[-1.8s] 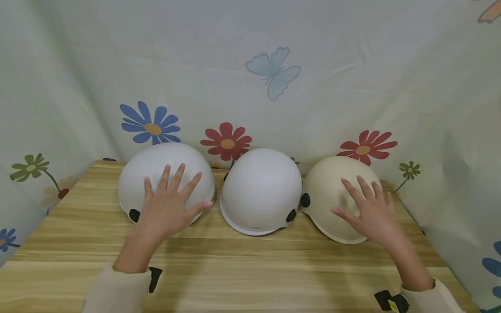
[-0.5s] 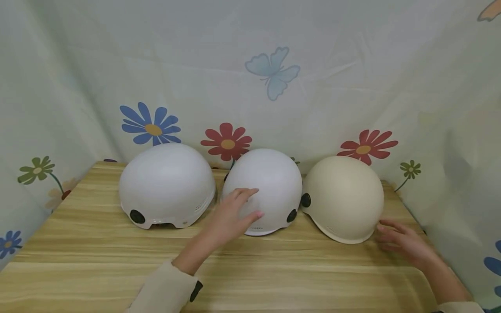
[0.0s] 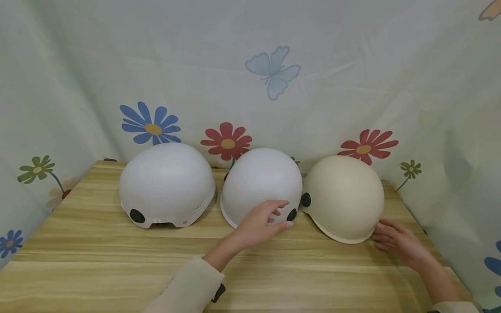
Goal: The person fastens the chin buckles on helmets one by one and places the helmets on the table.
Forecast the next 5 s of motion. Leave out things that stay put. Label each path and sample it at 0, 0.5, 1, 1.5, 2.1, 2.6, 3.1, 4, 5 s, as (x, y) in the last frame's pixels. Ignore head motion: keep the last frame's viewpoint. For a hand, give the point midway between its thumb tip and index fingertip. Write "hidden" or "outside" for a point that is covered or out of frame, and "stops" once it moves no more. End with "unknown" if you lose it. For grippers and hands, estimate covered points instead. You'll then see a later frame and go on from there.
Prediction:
beige helmet with chin strap: (343, 199) (343, 199) (343, 199) (346, 197) (348, 196) (349, 195) (348, 191) (352, 192) (345, 200)
left hand: (285, 211) (301, 217) (308, 215) (317, 217) (323, 220) (322, 222) (323, 228) unknown
right hand: (369, 220) (368, 219) (368, 218) (373, 217) (379, 216) (380, 214) (380, 203) (385, 192) (360, 208)

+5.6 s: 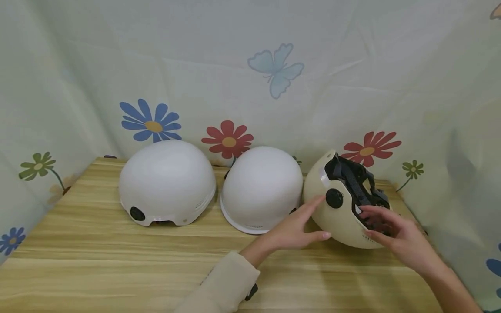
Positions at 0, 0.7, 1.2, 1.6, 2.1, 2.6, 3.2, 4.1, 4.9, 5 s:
beige helmet with chin strap: (348, 200) (354, 202) (353, 203) (354, 203) (354, 203) (354, 206) stops
left hand: (320, 212) (315, 204) (314, 206) (313, 205) (312, 205) (307, 203) (305, 204) stops
right hand: (353, 218) (336, 230) (333, 230) (330, 230) (328, 232) (356, 216) (397, 192) (389, 189) stops

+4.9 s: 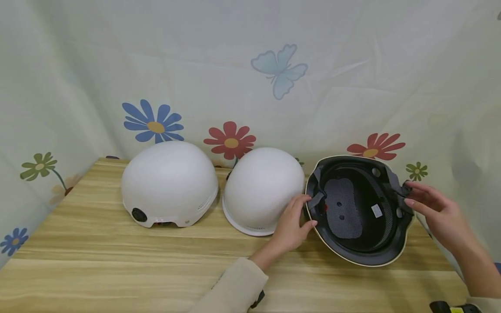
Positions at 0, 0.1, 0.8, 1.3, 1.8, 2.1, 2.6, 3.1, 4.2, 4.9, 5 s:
right hand: (395, 190) (395, 190) (393, 194) (402, 191) (374, 205) (398, 195) (403, 191) (397, 193) (404, 187) (393, 191) (393, 193)

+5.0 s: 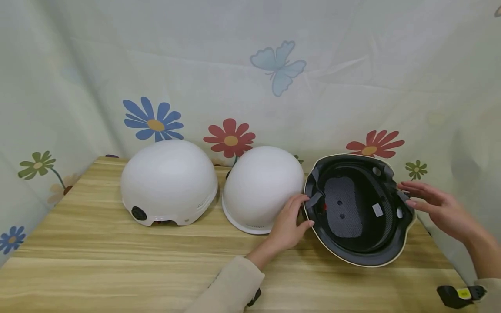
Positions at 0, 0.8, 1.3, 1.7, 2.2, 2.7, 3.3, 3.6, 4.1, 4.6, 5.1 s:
right hand: (392, 191) (400, 204) (402, 211) (405, 217) (413, 203) (397, 187) (377, 196) (375, 205) (370, 225) (372, 237) (373, 234)

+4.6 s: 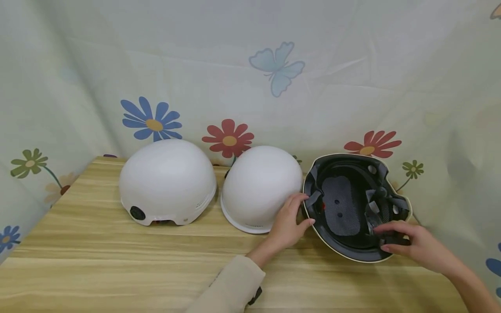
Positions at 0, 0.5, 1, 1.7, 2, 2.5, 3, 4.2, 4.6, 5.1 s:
right hand: (369, 237) (370, 233) (366, 234) (366, 234) (367, 234) (367, 233) (366, 230) (363, 229) stops

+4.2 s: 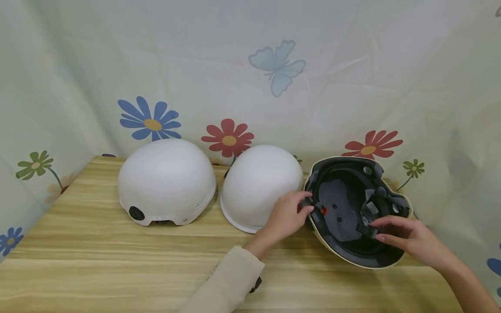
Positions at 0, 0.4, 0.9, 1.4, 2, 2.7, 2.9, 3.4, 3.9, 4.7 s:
left hand: (306, 200) (307, 205) (305, 208) (307, 205) (311, 198) (317, 198) (318, 196) (315, 196) (320, 208) (318, 207)
right hand: (365, 229) (364, 229) (362, 228) (363, 222) (364, 211) (360, 209) (358, 207) (354, 210) (354, 212) (361, 205)

